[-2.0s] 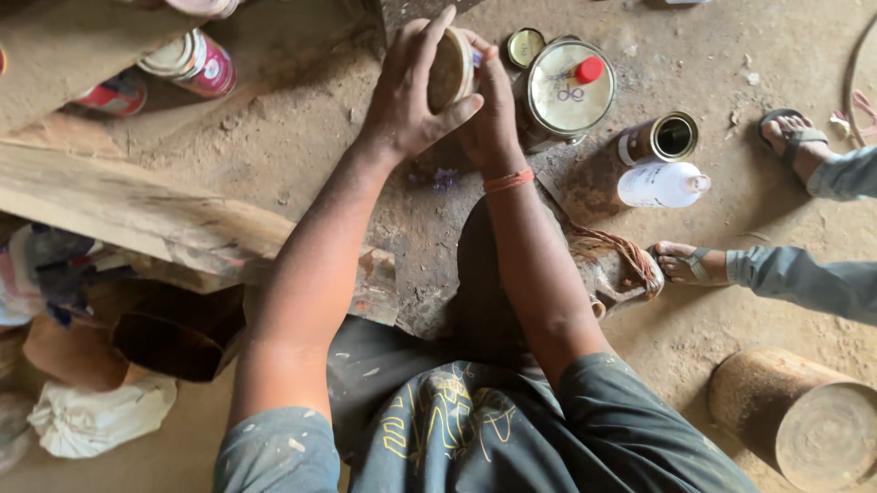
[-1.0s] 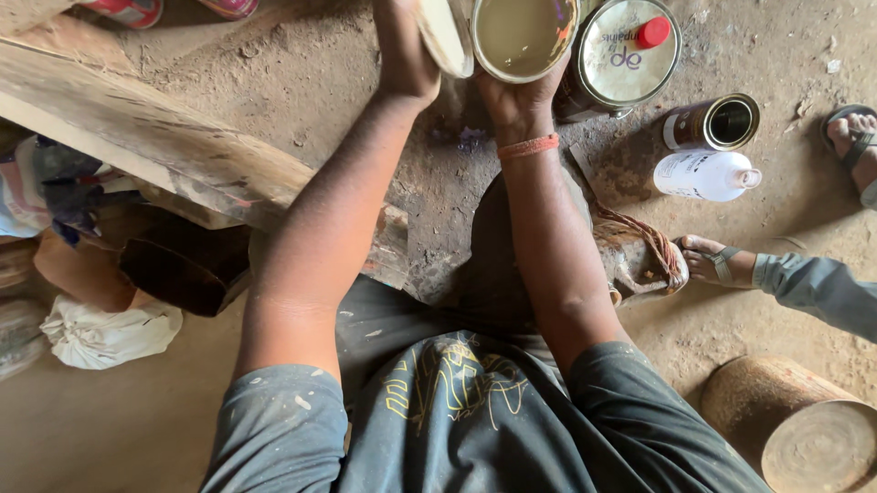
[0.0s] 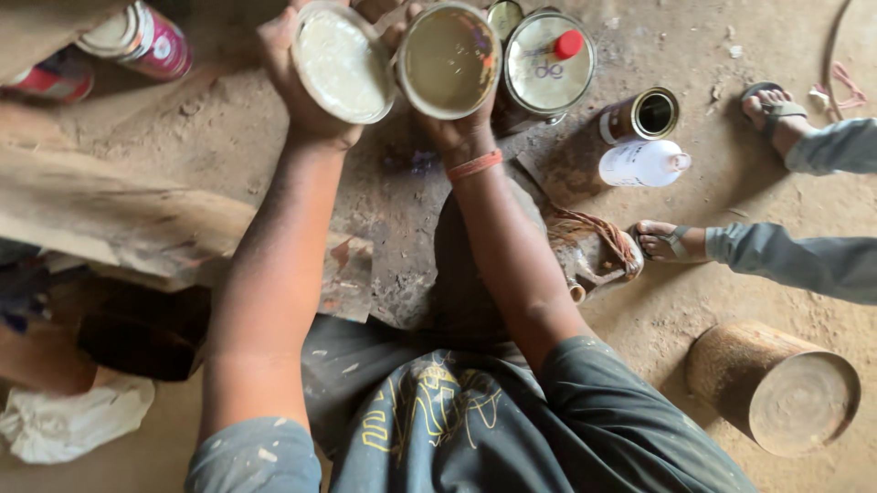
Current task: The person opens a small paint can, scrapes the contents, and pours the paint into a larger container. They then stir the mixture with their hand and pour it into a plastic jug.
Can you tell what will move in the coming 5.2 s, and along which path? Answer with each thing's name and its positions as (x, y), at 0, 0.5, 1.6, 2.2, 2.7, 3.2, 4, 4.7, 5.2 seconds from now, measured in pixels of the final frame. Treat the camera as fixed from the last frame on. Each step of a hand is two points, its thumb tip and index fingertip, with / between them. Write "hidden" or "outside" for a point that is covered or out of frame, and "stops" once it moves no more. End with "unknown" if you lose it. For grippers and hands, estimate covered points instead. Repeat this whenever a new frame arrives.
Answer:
small paint can: (448, 62) (450, 57) (498, 64) (512, 41) (592, 46) (594, 56) (468, 16) (245, 5) (287, 16)
round paint can lid: (343, 64) (336, 64) (335, 63) (338, 54) (426, 57) (501, 81) (512, 64) (522, 48) (522, 48)
left hand: (289, 18)/(345, 7) (276, 11)/outside (258, 18)/outside (272, 22)/outside (410, 7)/(453, 25) (484, 37)/(487, 44) (470, 102)/outside (302, 47)/outside (328, 53)/outside
right hand: (485, 36)/(432, 14) (492, 29)/(436, 5) (509, 36)/(474, 14) (563, 27)/outside (618, 48)/(600, 12) (621, 42)/(599, 5) (550, 24)/outside (452, 205)/(481, 141) (418, 241)/(417, 171)

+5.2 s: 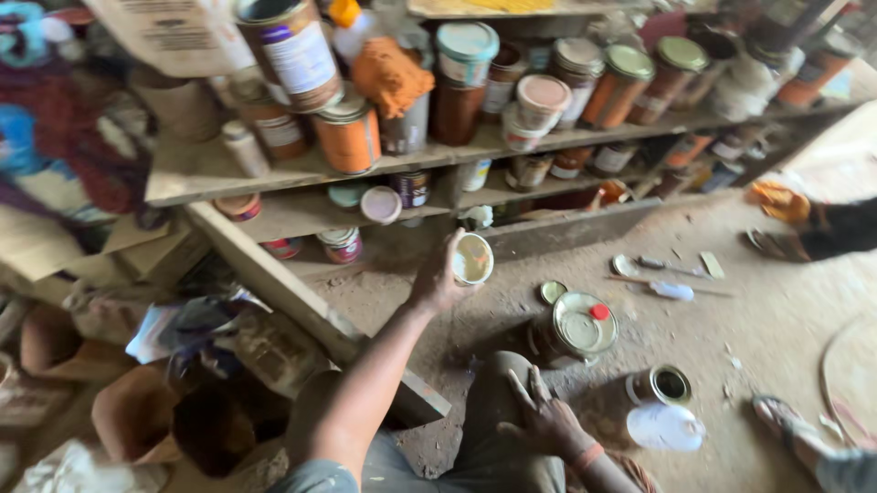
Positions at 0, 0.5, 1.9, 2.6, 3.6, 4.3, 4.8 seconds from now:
small paint can: (470, 260) (472, 259) (457, 263) (490, 270) (533, 243) (536, 242) (539, 226)
left hand: (482, 281)/(459, 226) (483, 280)/(461, 226) (467, 299)/(440, 240) (495, 300)/(484, 261) (540, 273)/(518, 219) (546, 278)/(521, 216) (551, 266)/(517, 210)
right hand: (501, 426)/(511, 368) (508, 410)/(508, 370) outside outside outside outside (654, 437)/(640, 440)

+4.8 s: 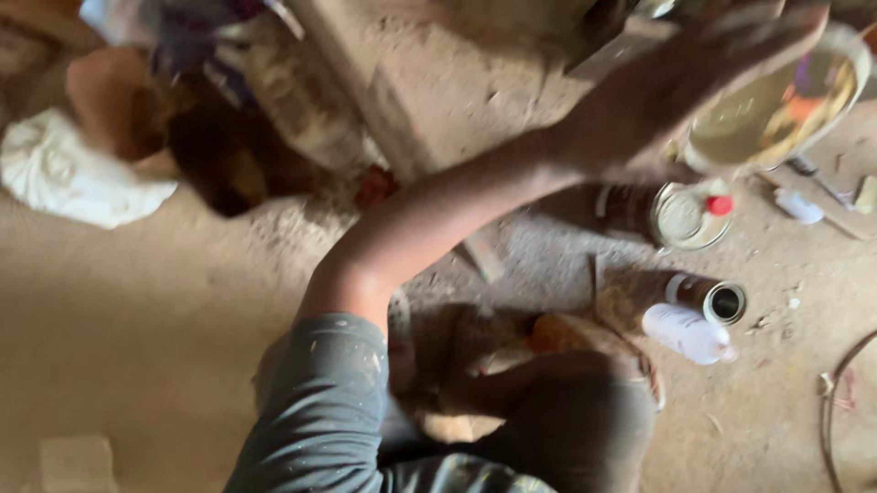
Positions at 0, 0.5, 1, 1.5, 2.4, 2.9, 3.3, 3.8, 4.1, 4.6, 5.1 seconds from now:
small paint can: (771, 104) (594, 194) (468, 257) (518, 284) (578, 287) (568, 262) (607, 295) (624, 309) (626, 313) (623, 313) (612, 310)
stained plastic jug: (603, 345) (656, 335) (630, 303) (577, 248) (625, 237) stops
right hand: (640, 375)/(620, 363) (672, 368)/(655, 362) (619, 315)/(622, 314) (597, 250)/(604, 249) (578, 296)/(597, 264) (654, 386)/(708, 351) (627, 359)/(652, 300) (655, 343)/(669, 289) (660, 357)/(682, 294) (658, 337)/(671, 280) (656, 331)/(636, 287)

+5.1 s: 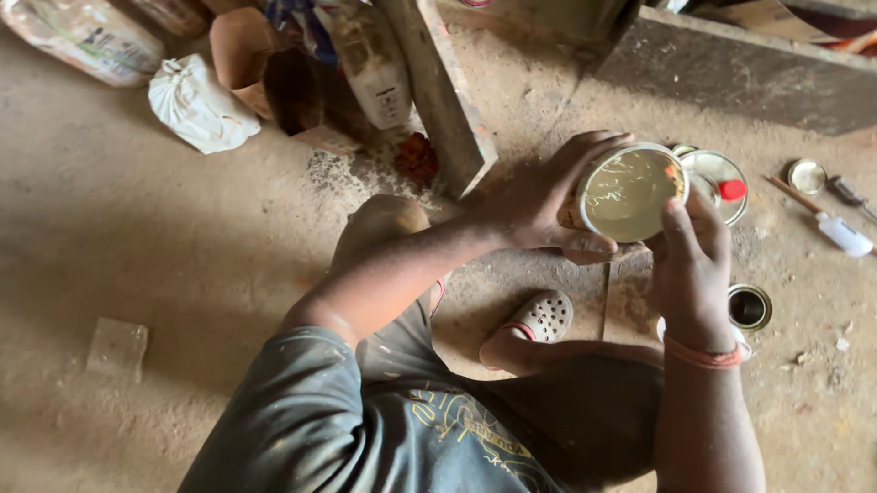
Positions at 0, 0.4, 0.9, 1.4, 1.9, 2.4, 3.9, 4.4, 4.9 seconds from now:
small paint can: (629, 194) (627, 201) (611, 191) (606, 210) (610, 222) (608, 207) (605, 212) (597, 218) (612, 224)
left hand: (609, 258)/(620, 140) (594, 199)/(626, 144) (582, 158)/(596, 150) (595, 186)/(597, 168) (597, 194)/(610, 174) (593, 180)/(605, 163) (596, 186)/(606, 167) (586, 197)/(600, 178) (591, 193)/(604, 174)
right hand: (673, 202)/(652, 172) (677, 202)/(656, 173) (656, 197)/(656, 187) (626, 228)/(619, 204) (650, 229)/(688, 199) (628, 235)/(664, 203) (617, 244)/(661, 204) (748, 449)/(801, 432) (582, 267)/(689, 208)

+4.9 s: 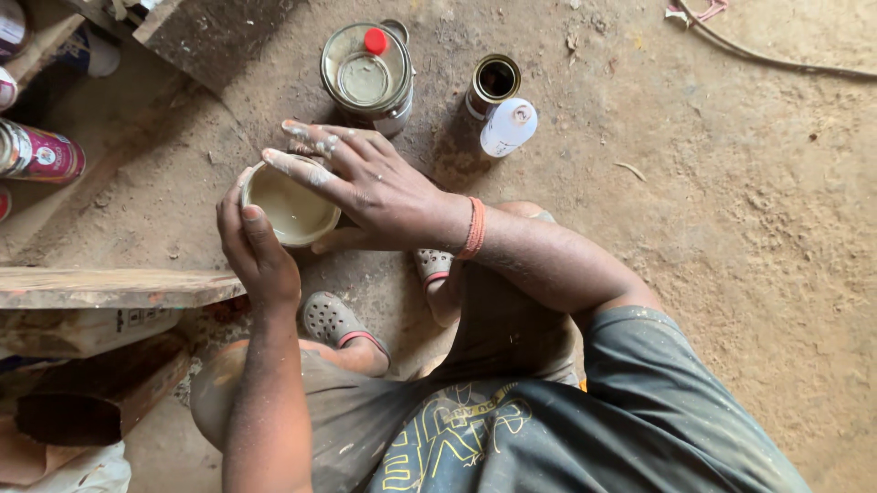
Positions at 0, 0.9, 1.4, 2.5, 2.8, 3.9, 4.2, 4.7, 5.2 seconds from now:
small paint can: (290, 203) (296, 205) (296, 203) (297, 205) (301, 204) (250, 150) (262, 155) (285, 183) (282, 190)
left hand: (250, 206)/(250, 173) (257, 202)/(261, 171) (256, 203)/(260, 172) (258, 205)/(264, 175) (263, 204)/(265, 174) (244, 139)/(240, 104) (249, 138)/(243, 100) (253, 170)/(259, 121) (245, 196)/(255, 155)
right hand: (324, 250)/(273, 148) (333, 255)/(272, 162) (329, 257)/(267, 166) (331, 257)/(268, 169) (331, 258)/(271, 169) (296, 209)/(195, 130) (305, 213)/(207, 145) (315, 236)/(211, 196) (320, 224)/(218, 167)

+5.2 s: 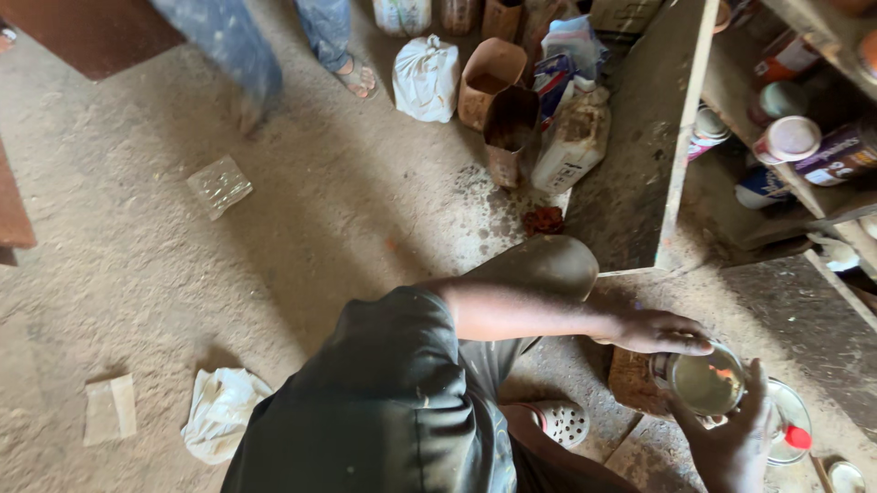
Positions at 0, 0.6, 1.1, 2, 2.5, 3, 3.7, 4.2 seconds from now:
small paint can: (703, 379) (701, 388) (681, 383) (687, 368) (715, 361) (779, 393) (767, 398) (774, 409)
left hand: (703, 351)/(710, 351) (703, 362)/(711, 361) (682, 356)/(688, 351) (681, 337)/(690, 335) (701, 333)/(712, 323) (752, 380)/(776, 340) (729, 435)/(766, 374) (720, 432)/(755, 367)
right hand: (671, 401)/(762, 365) (667, 408)/(757, 376) (653, 404)/(738, 367) (654, 395)/(751, 359) (703, 404)/(799, 398) (790, 438)/(802, 396) (788, 438)/(798, 396) (801, 449)/(810, 411)

